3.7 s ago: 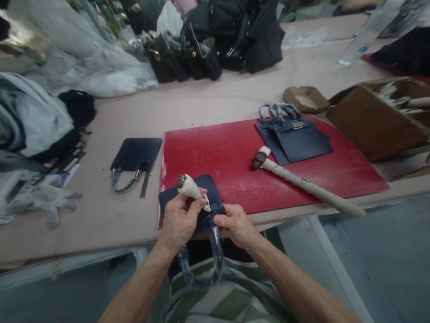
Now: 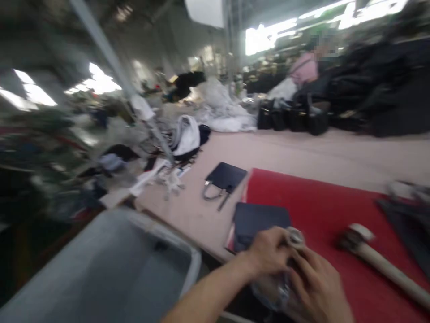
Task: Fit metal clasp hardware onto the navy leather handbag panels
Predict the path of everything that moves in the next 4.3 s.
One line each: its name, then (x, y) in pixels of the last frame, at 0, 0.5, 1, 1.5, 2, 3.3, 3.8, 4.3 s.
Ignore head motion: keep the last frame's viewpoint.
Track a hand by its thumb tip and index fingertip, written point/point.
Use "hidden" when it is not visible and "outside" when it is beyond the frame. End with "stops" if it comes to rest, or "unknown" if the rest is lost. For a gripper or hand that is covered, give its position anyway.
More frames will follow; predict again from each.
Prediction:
navy leather handbag panel with wrapped handle: (261, 226) (263, 235) (262, 234) (261, 231) (263, 234) (276, 238) stops
tape-wrapped two-prong punch: (294, 240) (211, 206) (212, 210) (209, 217) stops
left hand: (286, 244)/(288, 238) (220, 210)/(215, 215) (228, 225)/(227, 221) (247, 246)/(251, 249) (236, 248)/(248, 255) (256, 259)/(267, 257) (224, 206)/(221, 203) (222, 208)/(218, 208)
right hand: (289, 264)/(286, 251) (295, 275)/(290, 256) (294, 264)/(286, 251) (279, 252)/(277, 254) (298, 265)/(284, 269) (287, 271)/(286, 253) (288, 272)/(286, 255) (284, 276)/(284, 255)

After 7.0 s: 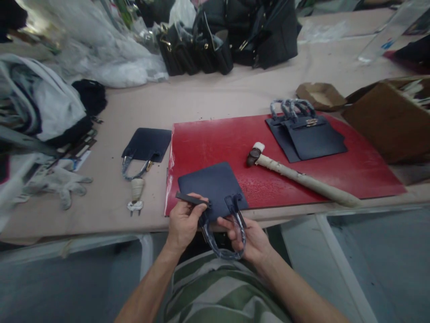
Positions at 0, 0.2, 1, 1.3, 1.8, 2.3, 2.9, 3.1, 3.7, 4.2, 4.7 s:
navy leather handbag panel with wrapped handle: (212, 190) (212, 192) (211, 192) (210, 192) (211, 191) (211, 191) (210, 190) (211, 187) (208, 179) stops
flat dark steel chisel: (191, 199) (188, 200) (184, 197) (183, 197) (184, 197) (186, 198) (187, 195) (188, 190) (193, 182) (199, 188) (201, 189)
left hand: (204, 203)/(199, 198) (204, 204)/(199, 198) (199, 201)/(194, 197) (199, 203)/(194, 199) (199, 203)/(196, 199) (200, 203)/(197, 200) (200, 200)/(197, 196) (201, 196)/(198, 192) (203, 189)/(203, 186) (206, 193)/(206, 189) (207, 193)/(207, 189)
right hand: (230, 216)/(226, 218) (225, 228)/(221, 222) (212, 217)/(211, 236) (210, 215)/(209, 234) (209, 215)/(208, 232) (208, 216)/(206, 230) (207, 213)/(205, 233) (206, 208)/(203, 228) (203, 210)/(204, 210) (228, 235)/(229, 242) (276, 169)/(278, 169)

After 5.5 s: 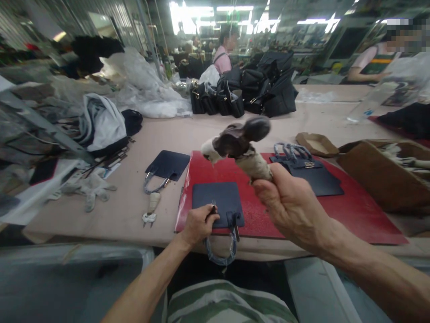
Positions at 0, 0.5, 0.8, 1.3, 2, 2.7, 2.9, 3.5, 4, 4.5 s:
navy leather handbag panel with wrapped handle: (217, 205) (217, 205) (218, 204) (220, 207) (220, 218) (218, 218) stops
hammer with tape-wrapped handle: (286, 199) (303, 220) (292, 219) stops
flat dark steel chisel: (214, 210) (213, 211) (211, 211) (207, 212) (199, 216) (203, 216) stops
left hand: (216, 215)/(217, 215) (216, 216)/(216, 215) (214, 216)/(216, 212) (213, 217)/(215, 215) (210, 222)/(207, 219) (214, 224)/(210, 220) stops
right hand: (248, 189)/(252, 196) (270, 204)/(272, 203) (244, 226)/(245, 233) (231, 238)/(222, 237) (222, 238)/(217, 252) (220, 240)/(216, 258) (220, 239)/(217, 257) (219, 236)/(215, 249) stops

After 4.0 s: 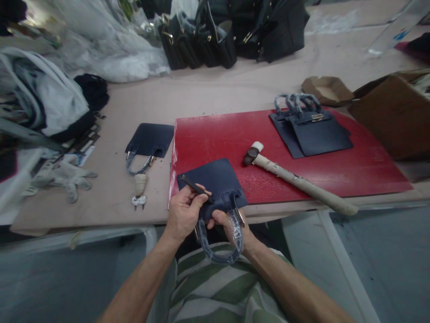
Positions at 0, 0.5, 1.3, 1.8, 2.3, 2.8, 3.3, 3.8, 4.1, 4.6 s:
navy leather handbag panel with wrapped handle: (212, 188) (211, 188) (209, 178) (209, 180) (209, 180) (209, 180) (209, 180) (208, 177) (208, 182) (209, 180)
hammer with tape-wrapped handle: (294, 179) (294, 179) (294, 179) (294, 179) (299, 171) (331, 184) (289, 178) stops
flat dark steel chisel: (194, 186) (195, 189) (203, 179) (209, 187) (212, 186) (211, 184) (213, 186) (208, 187) (166, 170) (160, 170)
left hand: (206, 193)/(203, 190) (206, 195)/(205, 192) (210, 186)/(211, 183) (213, 190)/(214, 187) (214, 189)/(216, 187) (214, 190)/(216, 187) (214, 190)/(216, 188) (212, 190)/(214, 189) (177, 173)/(174, 173) (161, 180)/(161, 181)
right hand: (213, 212)/(211, 223) (213, 211)/(211, 223) (213, 209)/(211, 213) (269, 190)/(266, 188) (283, 158)/(284, 169) (281, 169)/(282, 179) (271, 167)/(274, 171) (225, 198)/(222, 186) stops

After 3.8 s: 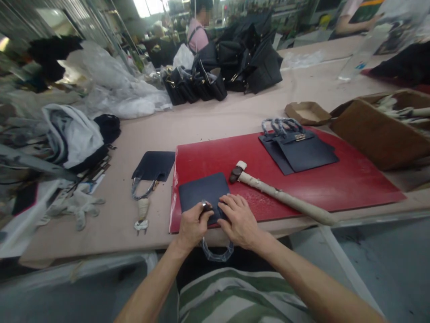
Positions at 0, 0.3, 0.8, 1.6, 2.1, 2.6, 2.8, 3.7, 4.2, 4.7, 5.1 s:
flat dark steel chisel: (205, 207) (166, 194) (162, 194) (156, 203) stops
small thin metal punch: hidden hidden hidden hidden (159, 193) (165, 188) (166, 189) (198, 200) (198, 201) (200, 203) (205, 205)
left hand: (210, 210)/(211, 209) (176, 196)/(174, 196) (163, 203)/(162, 204) (150, 210)/(143, 213) (166, 196)/(164, 198) (168, 193)/(166, 197) (168, 196)/(166, 198) (200, 199)/(198, 199) (199, 200)/(198, 200) (203, 206)/(207, 207) (205, 208)/(210, 209)
right hand: (222, 218)/(219, 206) (222, 219)/(218, 206) (223, 216)/(218, 205) (221, 215)/(218, 204) (221, 215)/(218, 204) (222, 217)/(218, 205) (221, 217)/(217, 205) (220, 218)/(217, 205) (220, 219)/(217, 205) (231, 206)/(228, 195) (265, 190)/(266, 190)

